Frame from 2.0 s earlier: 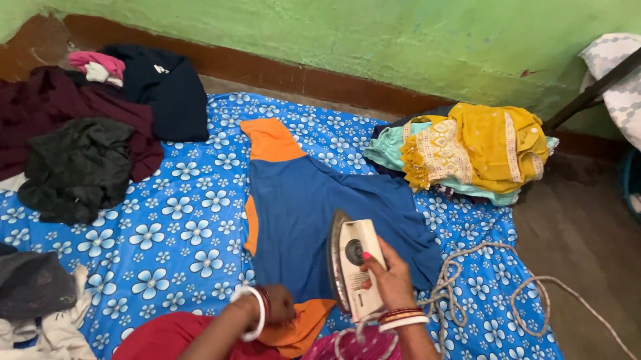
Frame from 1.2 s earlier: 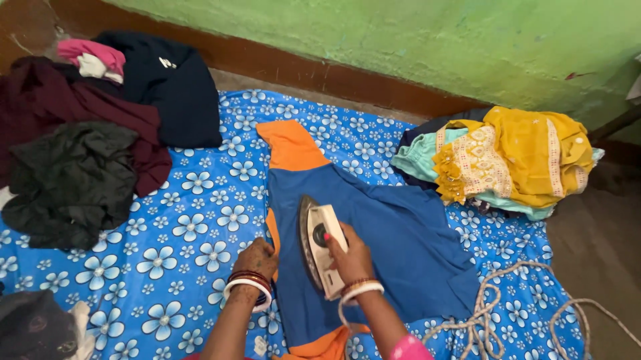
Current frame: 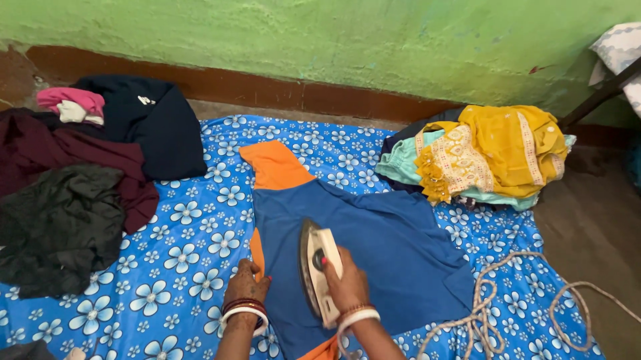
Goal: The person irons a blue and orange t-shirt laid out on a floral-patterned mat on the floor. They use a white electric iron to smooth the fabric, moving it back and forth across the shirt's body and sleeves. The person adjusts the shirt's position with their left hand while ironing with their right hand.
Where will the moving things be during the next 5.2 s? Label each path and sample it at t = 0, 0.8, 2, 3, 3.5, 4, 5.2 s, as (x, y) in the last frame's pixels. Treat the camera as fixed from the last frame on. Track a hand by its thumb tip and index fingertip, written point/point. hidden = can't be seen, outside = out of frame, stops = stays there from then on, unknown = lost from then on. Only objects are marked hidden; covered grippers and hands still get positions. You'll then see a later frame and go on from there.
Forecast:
white electric iron: (320, 272) (296, 242) (317, 225) (355, 248) (348, 227) (320, 227) (328, 243)
left hand: (267, 280)/(255, 273) (272, 276)/(268, 264) (270, 277)/(264, 280) stops
right hand: (326, 261)/(332, 247) (300, 227)/(305, 218) (321, 211)/(327, 203) (360, 235)/(366, 231) (352, 216)/(354, 207) (325, 215)/(327, 208) (332, 232)/(337, 221)

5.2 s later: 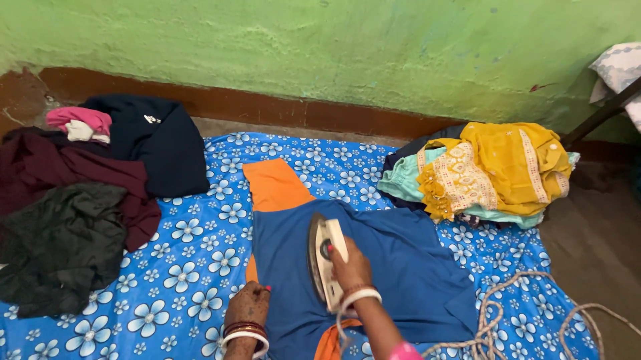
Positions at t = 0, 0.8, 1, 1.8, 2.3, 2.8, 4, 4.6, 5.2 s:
white electric iron: (327, 260) (280, 253) (300, 266) (428, 327) (427, 326) (410, 317) (294, 317) outside outside
blue and orange t-shirt: (373, 262) (373, 262) (373, 262) (367, 266) (389, 263) (372, 258) (371, 274) (374, 268) (374, 268)
left hand: (266, 290)/(262, 295) (265, 287)/(261, 291) (265, 287)/(261, 291) (275, 228)/(264, 227) (296, 290)/(281, 267) (281, 313)/(269, 306) (221, 324)/(217, 321) (206, 324)/(197, 320) (249, 291)/(244, 286)
right hand: (332, 249)/(337, 238) (284, 246)/(283, 230) (303, 256)/(302, 241) (436, 316)/(439, 302) (435, 315)/(435, 300) (423, 309)/(421, 291) (298, 309)/(295, 288) outside/(286, 343) outside/(321, 356)

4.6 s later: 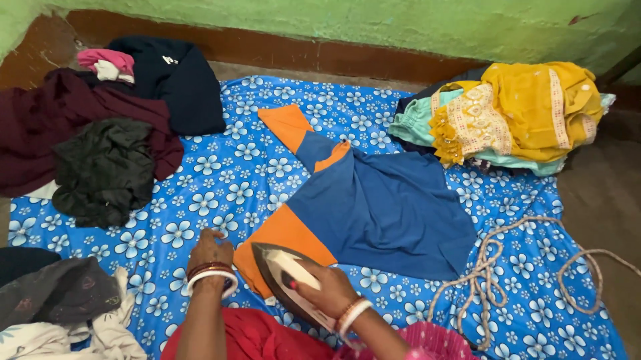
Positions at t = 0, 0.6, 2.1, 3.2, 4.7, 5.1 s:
white electric iron: (290, 283) (319, 293) (357, 255) (416, 207) (457, 226) (446, 218)
blue and orange t-shirt: (371, 208) (371, 208) (371, 208) (301, 171) (317, 181) (322, 175)
left hand: (227, 243)/(220, 240) (263, 220)/(260, 216) (303, 206)/(292, 193) (189, 149)/(184, 148) (267, 154)/(265, 148) (322, 187)/(330, 181)
right hand: (293, 282)/(292, 257) (328, 297)/(323, 272) (362, 251)/(364, 235) (423, 220)/(429, 207) (443, 268)/(464, 249) (361, 190)/(347, 202)

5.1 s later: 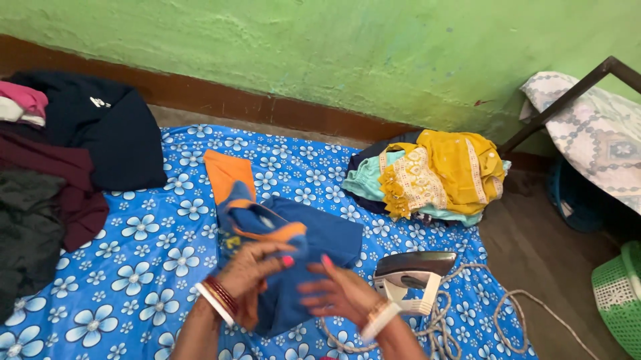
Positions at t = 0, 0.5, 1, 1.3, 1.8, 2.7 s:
blue and orange t-shirt: (285, 245) (309, 222) (392, 160) (548, 111) (418, 182) (427, 184)
left hand: (288, 262)/(294, 253) (281, 263)/(294, 246) (254, 244)/(259, 235) (249, 243)/(251, 234) (239, 250)/(242, 240) (297, 306)/(297, 272)
right hand: (328, 260)/(309, 271) (328, 176)/(322, 160) (456, 79)/(456, 56) (519, 69)/(528, 51) (395, 149)/(389, 137) (418, 299)/(423, 283)

